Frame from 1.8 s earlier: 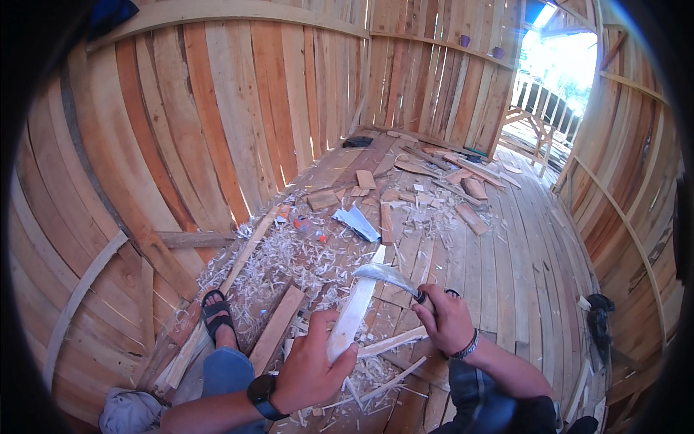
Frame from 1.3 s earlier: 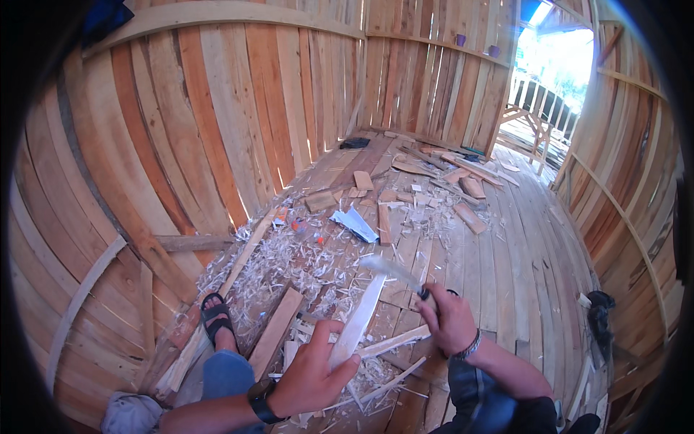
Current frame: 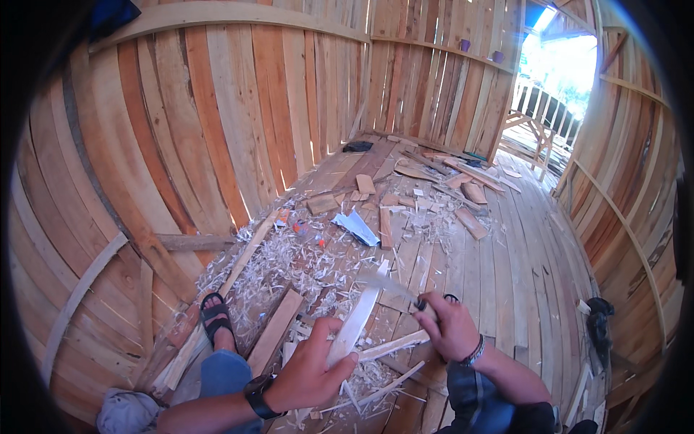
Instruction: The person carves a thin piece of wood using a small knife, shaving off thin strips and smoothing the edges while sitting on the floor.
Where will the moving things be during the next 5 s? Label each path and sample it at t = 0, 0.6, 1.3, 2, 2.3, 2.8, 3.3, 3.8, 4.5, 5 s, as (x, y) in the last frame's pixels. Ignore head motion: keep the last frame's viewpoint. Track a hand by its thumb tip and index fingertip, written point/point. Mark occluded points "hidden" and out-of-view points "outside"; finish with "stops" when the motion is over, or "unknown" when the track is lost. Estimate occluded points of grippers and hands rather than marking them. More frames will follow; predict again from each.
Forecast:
curved knife with wooden handle: (406, 294) (401, 309) (397, 310) (399, 309) (391, 314) (390, 316) (391, 310) (391, 298) (395, 295) (398, 292)
left hand: (353, 358)/(341, 331) (357, 358)/(344, 330) (354, 357)/(339, 329) (356, 358)/(341, 330) (354, 357)/(339, 329) (355, 356)/(340, 329) (351, 348)/(335, 325) (355, 349)/(340, 324) (359, 348)/(347, 339) (362, 350)/(352, 354)
right hand: (415, 317)/(421, 301) (412, 323)/(418, 308) (407, 328)/(413, 311) (410, 324)/(416, 310) (409, 323)/(415, 309) (407, 327)/(413, 311) (404, 324)/(409, 307) (400, 327)/(406, 311) (404, 327)/(408, 313) (407, 323)/(411, 310)

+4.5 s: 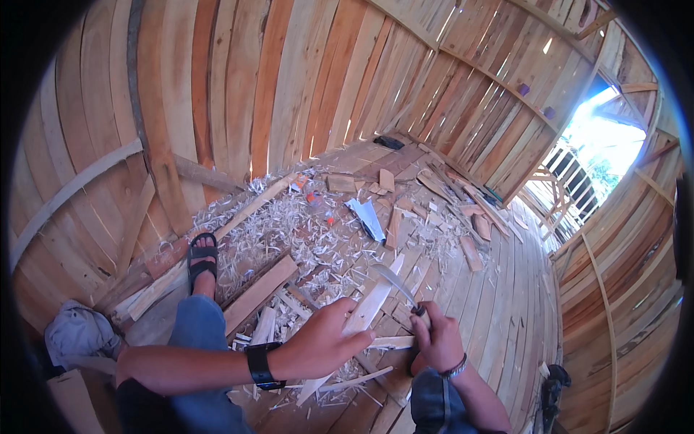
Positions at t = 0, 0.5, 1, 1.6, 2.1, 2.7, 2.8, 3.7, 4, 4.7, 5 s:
curved knife with wooden handle: (408, 295) (411, 293) (411, 297) (402, 314) (398, 313) (406, 301) (395, 314) (399, 310) (392, 315) (393, 316) (397, 310)
left hand: (371, 336)/(356, 324) (374, 340)/(359, 340) (372, 334)/(357, 337) (366, 339)/(355, 334) (362, 340)/(348, 318) (365, 343)/(353, 322) (365, 341)/(353, 320) (369, 333)/(362, 342) (361, 337)/(368, 339) (356, 339)/(350, 338) (358, 337)/(354, 334)

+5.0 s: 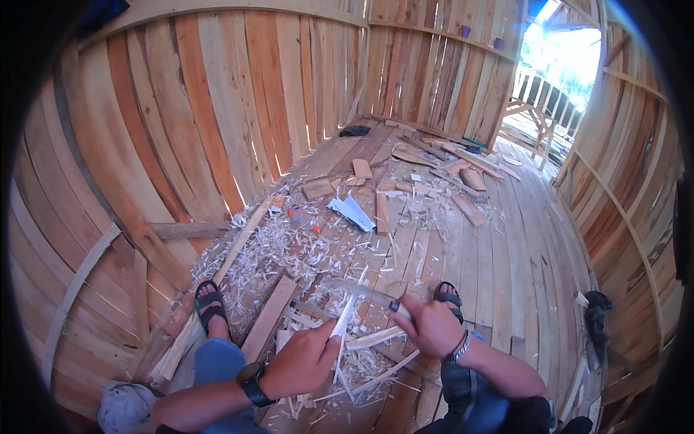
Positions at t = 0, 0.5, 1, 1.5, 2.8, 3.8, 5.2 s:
curved knife with wooden handle: (382, 301) (381, 297) (382, 287) (373, 296) (384, 290) (383, 292) (387, 284)
right hand: (394, 310)/(409, 304) (391, 315)/(404, 308) (388, 313)/(399, 309) (385, 318)/(397, 312) (394, 313)/(409, 307) (393, 313)/(404, 308) (394, 311)/(405, 311)

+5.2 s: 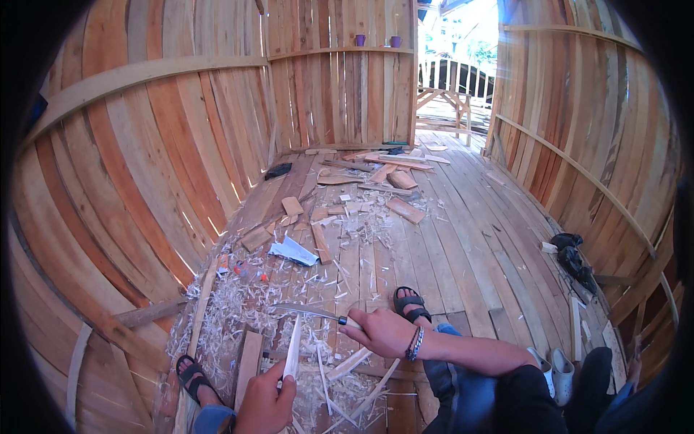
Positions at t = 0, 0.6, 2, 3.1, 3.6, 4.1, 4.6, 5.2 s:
curved knife with wooden handle: (329, 316) (322, 348) (332, 334) (335, 318) (334, 319) (330, 327) (327, 339) (328, 325)
left hand: (291, 380)/(299, 379) (296, 383)/(301, 370) (299, 384)/(300, 366) (298, 383)/(292, 358) (298, 384)/(292, 360) (295, 379)/(294, 357) (296, 381)/(298, 366) (295, 379)/(296, 363)
right hand: (342, 338)/(356, 333) (340, 361)/(353, 355) (348, 350)/(364, 342) (351, 330)/(369, 322) (348, 338)/(366, 331) (347, 342)/(364, 333) (344, 345)/(361, 335) (344, 339)/(362, 330)

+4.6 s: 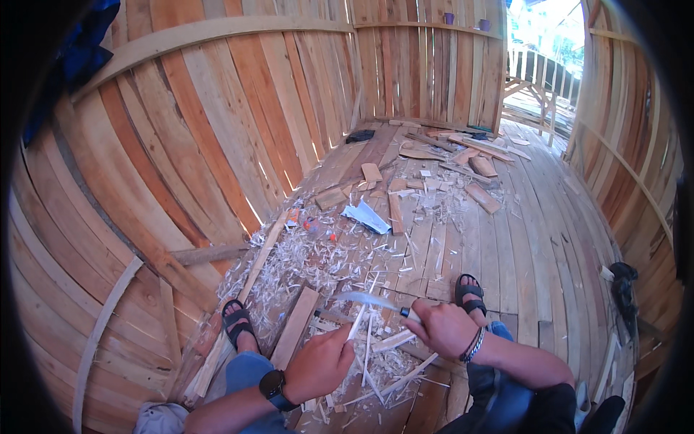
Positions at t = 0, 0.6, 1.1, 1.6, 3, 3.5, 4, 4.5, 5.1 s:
curved knife with wooden handle: (390, 306) (396, 293) (400, 287) (399, 293) (404, 283) (398, 292) (395, 297) (392, 304) (410, 277)
right hand: (407, 316)/(424, 310) (408, 309)/(427, 304) (408, 311)/(423, 306) (412, 311)/(428, 306) (412, 308)/(430, 303) (411, 309)/(428, 301) (407, 315)/(423, 308) (405, 322)/(423, 313) (415, 304)/(431, 299)

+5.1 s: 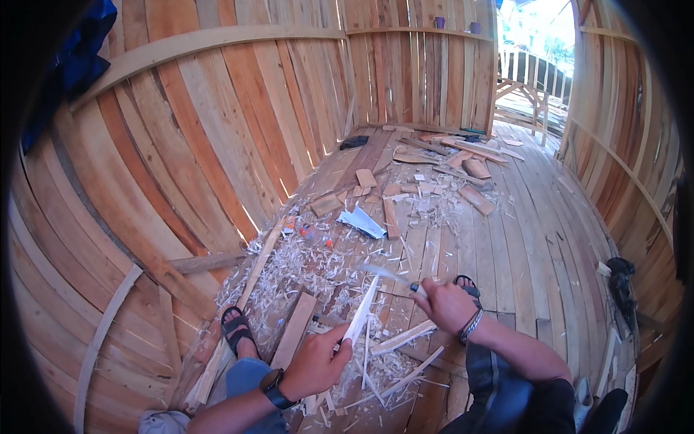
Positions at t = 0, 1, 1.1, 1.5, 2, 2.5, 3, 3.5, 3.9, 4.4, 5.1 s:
thin pale tapered wood piece: (354, 331) (376, 344) (379, 345) (387, 336) (417, 298) (392, 281) (377, 280) (369, 283) (367, 285) (360, 289) (360, 288)
curved knife with wooden handle: (404, 282) (432, 253) (434, 252) (450, 241) (502, 231) (495, 230) (485, 236) (476, 242) (470, 243) (463, 247) (463, 247)
left hand: (350, 344)/(357, 331) (367, 357)/(380, 345) (369, 359)/(382, 354) (368, 368)/(377, 359) (350, 343)/(355, 340) (316, 311)/(315, 294) (296, 299)/(298, 291) (286, 296)/(287, 288) (289, 297)/(285, 288) (294, 299)/(288, 288) (288, 299)/(282, 285)
right hand: (410, 308)/(426, 303) (422, 287)/(417, 289) (423, 289)/(419, 290) (435, 273)/(434, 278) (479, 251)/(477, 256) (474, 253)/(472, 258) (464, 261)/(463, 262) (455, 267)/(454, 269) (452, 271)/(451, 272) (444, 277)/(444, 278) (445, 276)/(444, 277)

